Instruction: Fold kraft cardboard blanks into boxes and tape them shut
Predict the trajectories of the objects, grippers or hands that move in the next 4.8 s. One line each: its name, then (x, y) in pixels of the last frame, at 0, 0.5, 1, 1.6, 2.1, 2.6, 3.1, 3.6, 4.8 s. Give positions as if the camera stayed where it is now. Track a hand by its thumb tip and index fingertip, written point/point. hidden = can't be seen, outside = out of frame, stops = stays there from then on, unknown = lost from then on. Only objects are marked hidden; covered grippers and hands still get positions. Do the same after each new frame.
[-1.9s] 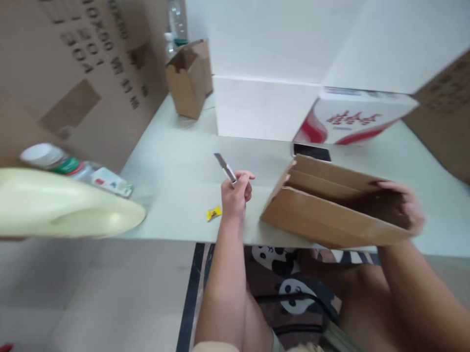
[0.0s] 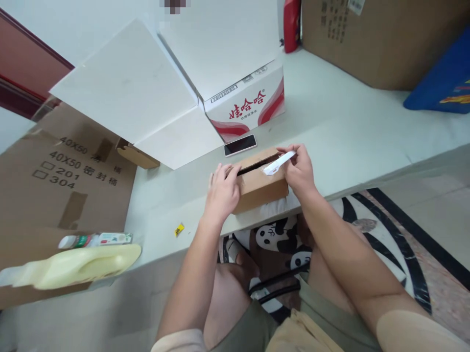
white utility knife: (279, 162) (286, 156) (255, 185) (259, 180) (289, 176) (272, 190) (266, 200) (266, 205) (266, 182)
small kraft cardboard box: (259, 180) (255, 174) (228, 170) (228, 171) (215, 189) (214, 182) (215, 183) (217, 184) (201, 194)
left hand: (232, 185)/(239, 168) (247, 186)/(237, 160) (210, 182)/(224, 181) (228, 190)/(218, 182) (222, 208)/(232, 191) (233, 202)/(239, 186) (235, 202)/(240, 186) (234, 200)/(240, 187) (185, 208)/(192, 196)
right hand: (280, 154)/(286, 153) (284, 148)/(288, 151) (249, 176)/(253, 173) (248, 174)/(255, 168) (267, 162)/(270, 164) (254, 179)/(255, 181) (245, 187)/(251, 193) (248, 192)/(243, 195) (253, 181)/(255, 179)

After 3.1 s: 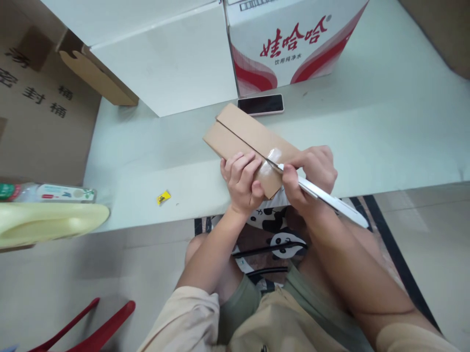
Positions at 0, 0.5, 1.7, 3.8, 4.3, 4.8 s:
white utility knife: (317, 193) (316, 199) (293, 163) (314, 149) (316, 162) (323, 144)
small kraft cardboard box: (252, 149) (249, 148) (220, 157) (236, 176) (254, 195) (251, 184)
left hand: (258, 183)/(262, 160) (259, 180)/(261, 162) (177, 175)/(188, 159) unknown
right hand: (285, 166)/(287, 176) (287, 174)/(280, 177) (277, 158)/(277, 154) (289, 144)/(301, 139) (279, 149)/(281, 150) (295, 132)/(292, 141)

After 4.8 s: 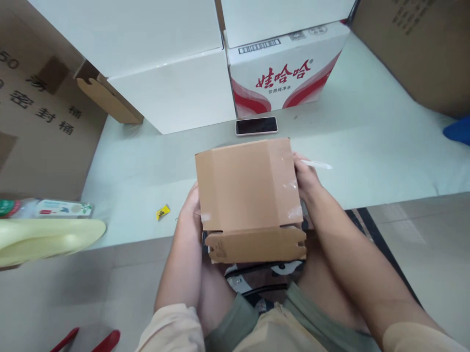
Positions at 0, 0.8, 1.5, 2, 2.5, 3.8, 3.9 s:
white utility knife: (314, 163) (298, 175) outside (327, 135) (171, 143) (90, 135) (108, 134)
small kraft cardboard box: (250, 198) (228, 159) (453, 56) (338, 68) (338, 68) hidden hidden
small kraft cardboard box: (109, 98) (109, 98) (109, 98) (109, 98) (109, 98) (120, 138) (129, 133)
left hand: (210, 177)/(214, 179) (192, 169)/(196, 166) (204, 165)/(209, 165) (194, 167)/(199, 167) (142, 187)/(147, 187) (114, 193)/(122, 192) (111, 197)/(119, 197)
right hand: (289, 153)/(287, 159) (277, 168)/(274, 169) (448, 110)/(465, 118) (303, 137)/(304, 141) (174, 155)/(169, 154) (106, 143)/(98, 139) (117, 141)/(106, 133)

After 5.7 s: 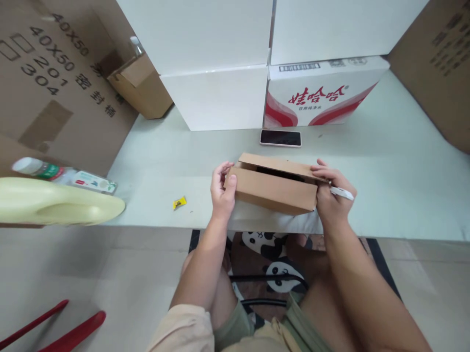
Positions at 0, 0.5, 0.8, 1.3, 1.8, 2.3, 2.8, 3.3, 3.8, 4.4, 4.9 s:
white utility knife: (340, 193) (351, 204) (345, 204) (354, 201) (298, 193) (316, 195) (326, 203) (368, 198) (327, 211) (330, 218) (312, 220)
small kraft cardboard box: (275, 184) (278, 186) (278, 185) (272, 183) (263, 156) (271, 151) (275, 171) (264, 176) (266, 175) (266, 171) (266, 170)
left hand: (234, 177)/(228, 165) (234, 174)/(244, 170) (241, 175)/(246, 171) (239, 175)/(242, 167) (221, 165)/(226, 163) (245, 178)/(248, 176) (259, 195)/(254, 173) (260, 217)/(268, 192) (266, 218)/(270, 191) stops
right hand: (319, 179)/(313, 178) (314, 193)/(305, 181) (313, 193)/(302, 181) (330, 183)/(323, 173) (283, 186)/(279, 170) (295, 187)/(292, 166) (304, 200)/(291, 184) (382, 182)/(332, 184) (288, 198)/(294, 195) (297, 207)/(295, 205) (294, 209)/(291, 212)

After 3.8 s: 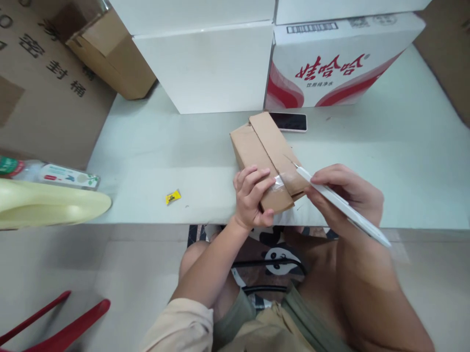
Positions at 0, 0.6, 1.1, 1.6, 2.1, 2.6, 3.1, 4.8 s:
white utility knife: (339, 203) (344, 216) (329, 218) (351, 179) (303, 178) (311, 172) stops
small kraft cardboard box: (268, 163) (276, 172) (292, 172) hidden (273, 160) (258, 158) (243, 183) (344, 163)
left hand: (272, 215)/(275, 182) (274, 213)/(277, 181) (275, 214)/(277, 180) (241, 199)/(250, 179) (214, 169)/(206, 163) (197, 164)/(190, 161) (196, 170)/(191, 169) (180, 151)/(196, 149)
right hand: (300, 192)/(308, 189) (312, 204)/(310, 201) (306, 205)/(303, 209) (328, 167)/(335, 162) (304, 181)/(301, 169) (273, 186)/(271, 168) (262, 192)/(264, 175) (304, 168)/(300, 178)

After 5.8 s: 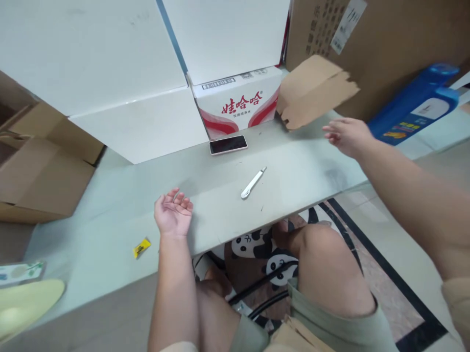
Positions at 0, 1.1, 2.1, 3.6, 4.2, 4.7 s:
white utility knife: (253, 183) (85, 197) (127, 180) (270, 175) (263, 186) (274, 187)
small kraft cardboard box: (316, 92) (293, 96) stops
small kraft cardboard box: (40, 179) (40, 179) (167, 169) (207, 187) (217, 167) (227, 180)
left hand: (164, 193)/(175, 191) (64, 253)/(67, 251) (52, 259)/(66, 257) (151, 200)/(154, 195) (186, 191)/(199, 192) (215, 203)/(208, 188)
right hand: (325, 127)/(330, 126) (127, 200)/(120, 199) (163, 171)/(151, 166) (254, 179)/(248, 174) (248, 189)/(231, 180) (251, 195)/(238, 192)

